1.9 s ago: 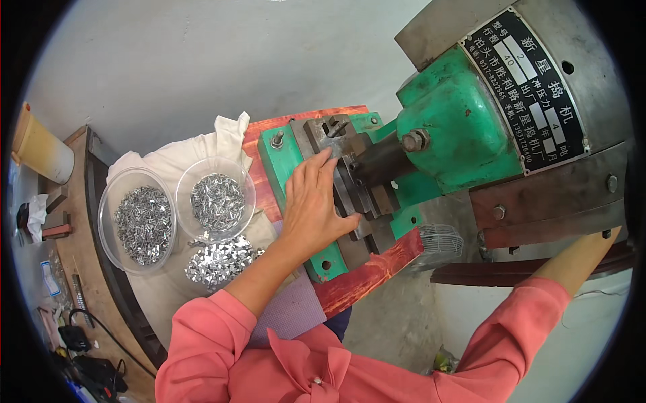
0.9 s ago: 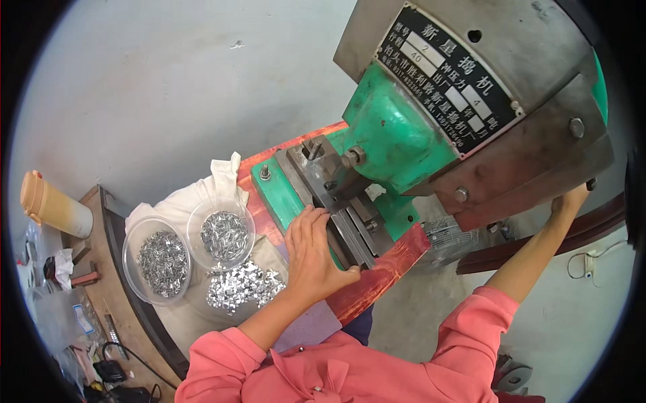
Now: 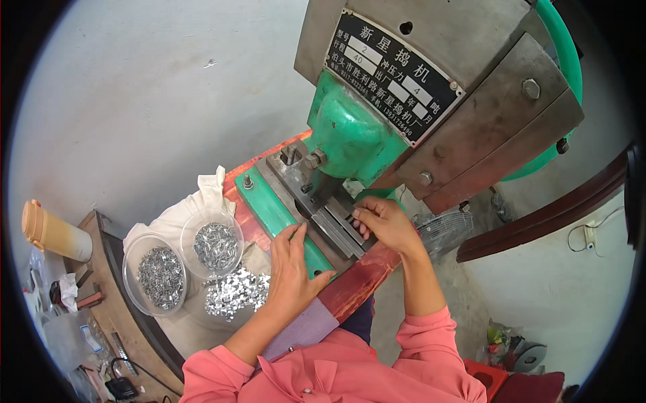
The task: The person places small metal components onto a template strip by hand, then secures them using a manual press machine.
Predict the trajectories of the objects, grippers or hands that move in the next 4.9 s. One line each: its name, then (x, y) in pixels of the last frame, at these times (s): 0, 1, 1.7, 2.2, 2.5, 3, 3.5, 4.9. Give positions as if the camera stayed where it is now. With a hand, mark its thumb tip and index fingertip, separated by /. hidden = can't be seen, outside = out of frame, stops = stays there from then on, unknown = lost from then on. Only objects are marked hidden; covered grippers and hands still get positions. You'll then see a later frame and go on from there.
slotted metal template strip: (344, 226) (373, 291) (162, 287) (151, 277) (150, 281) (149, 281) (149, 283) (141, 283)
flat metal cover strip: (347, 224) (370, 291) (165, 285) (164, 269) (166, 268) (147, 262) (145, 258) hidden
left hand: (327, 274)/(302, 224) (300, 308)/(307, 294) (158, 295)/(163, 283) (144, 291)/(151, 276) (142, 295)/(150, 280) (152, 295)/(147, 277) (163, 298)/(153, 276) (159, 296)/(142, 277)
right hand: (352, 213)/(349, 214) (386, 302)/(391, 296) (155, 275)/(163, 272) (150, 244)/(156, 250) (148, 245)/(149, 253) (146, 267)/(138, 254) (144, 269)/(134, 253) (148, 289)/(136, 275)

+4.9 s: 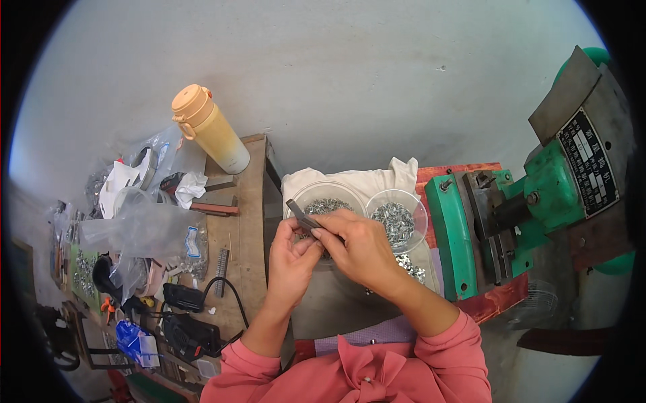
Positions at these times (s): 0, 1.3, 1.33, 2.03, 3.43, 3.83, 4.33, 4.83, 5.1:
slotted metal template strip: (306, 223) (296, 225) (296, 225) (300, 237) (372, 320) (364, 318) (362, 316) (361, 318) (367, 317)
flat metal cover strip: hidden (320, 222) (320, 222) (374, 259) (444, 317) (446, 310) stops
left hand: (320, 243)/(310, 218) (285, 220)/(293, 213) (286, 220)/(294, 214) (288, 227)/(301, 213) (370, 329)/(373, 312) (346, 334)/(338, 317) (334, 340)/(334, 334) (337, 316)/(338, 311) (354, 301)/(356, 294)
right hand: (320, 232)/(313, 214) (325, 231)/(320, 217) (326, 229)/(320, 216) (363, 259)/(355, 245) (453, 316)/(461, 309) (459, 320)/(463, 313) outside/(408, 396) (379, 326)/(375, 310) (390, 316)/(384, 308)

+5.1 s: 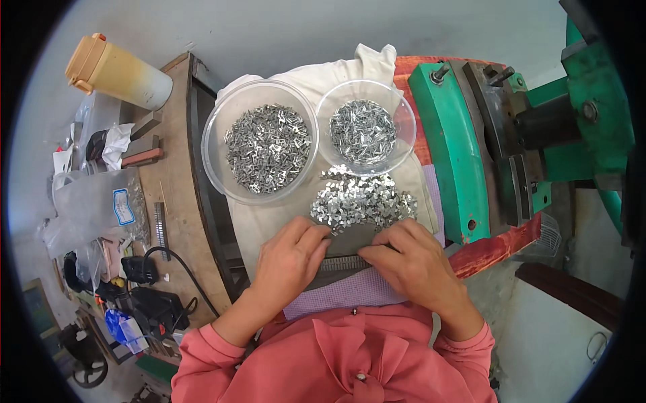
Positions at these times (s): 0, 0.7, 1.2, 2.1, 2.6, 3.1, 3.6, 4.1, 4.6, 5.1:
slotted metal template strip: (341, 264) (341, 264) (341, 264) (341, 264) (341, 264) (332, 263) (323, 264) (325, 264) (333, 263) (333, 263)
left hand: (323, 243)/(323, 234) (328, 217)/(330, 213) (321, 243)/(339, 216) (296, 253)/(298, 244) (301, 250)/(299, 243) (308, 271)/(309, 264) (313, 276)/(307, 260) (313, 275)/(308, 257) (318, 244)/(318, 235) (313, 247)/(313, 238)
right hand: (372, 262)/(363, 252) (348, 244)/(349, 237) (385, 236)/(372, 216) (359, 244)/(361, 235) (367, 246)/(361, 238) (355, 250)/(356, 242) (335, 256)/(331, 249) (340, 256)/(338, 248) (343, 245)/(340, 237) (371, 249)/(368, 243)

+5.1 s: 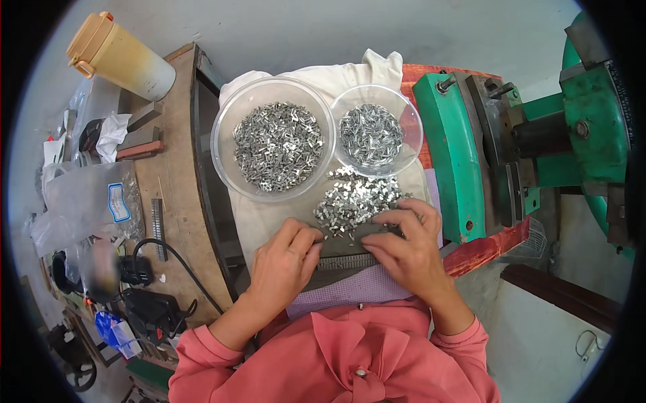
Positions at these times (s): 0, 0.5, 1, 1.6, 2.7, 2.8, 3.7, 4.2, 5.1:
left hand: (315, 247)/(316, 239) (319, 247)/(317, 241) (321, 274)/(323, 265) (323, 275)/(321, 265) (321, 275)/(323, 267) (321, 275)/(323, 267) (298, 251)/(300, 242) (299, 255)/(313, 244) (320, 273)/(318, 265)
right hand: (372, 249)/(370, 243) (355, 251)/(354, 246) (353, 271)/(353, 264) (349, 245)/(349, 239) (361, 271)/(363, 265) (363, 269)/(365, 262) (368, 260)/(370, 253) (359, 272)/(361, 264) (355, 273)/(353, 266)

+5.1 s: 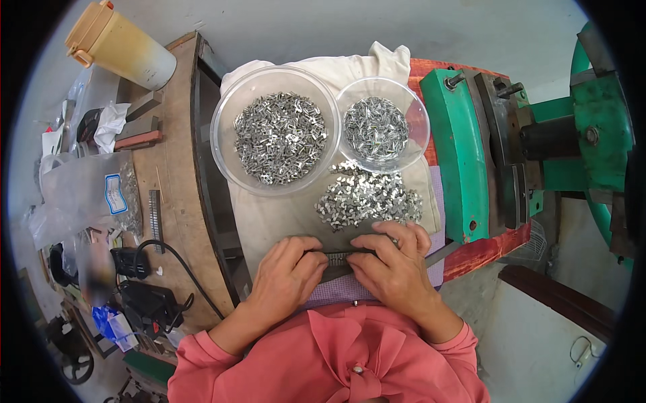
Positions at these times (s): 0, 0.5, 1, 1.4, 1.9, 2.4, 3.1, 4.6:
slotted metal template strip: (338, 259) (349, 259) (347, 258) (344, 258) (343, 260) (353, 257) stops
left hand: (320, 268)/(319, 260) (329, 268)/(332, 256) (329, 267)/(332, 260) (329, 269)/(330, 257) (313, 273)/(320, 261) (308, 276)/(330, 259) (333, 269)/(341, 259) (340, 267)/(338, 259)
right hand: (357, 269)/(355, 261) (372, 262)/(371, 257) (367, 264)/(366, 256) (359, 267)/(359, 262) (359, 296)/(350, 288) (410, 354)/(409, 343) (363, 269)/(365, 260) (358, 245)/(358, 238)

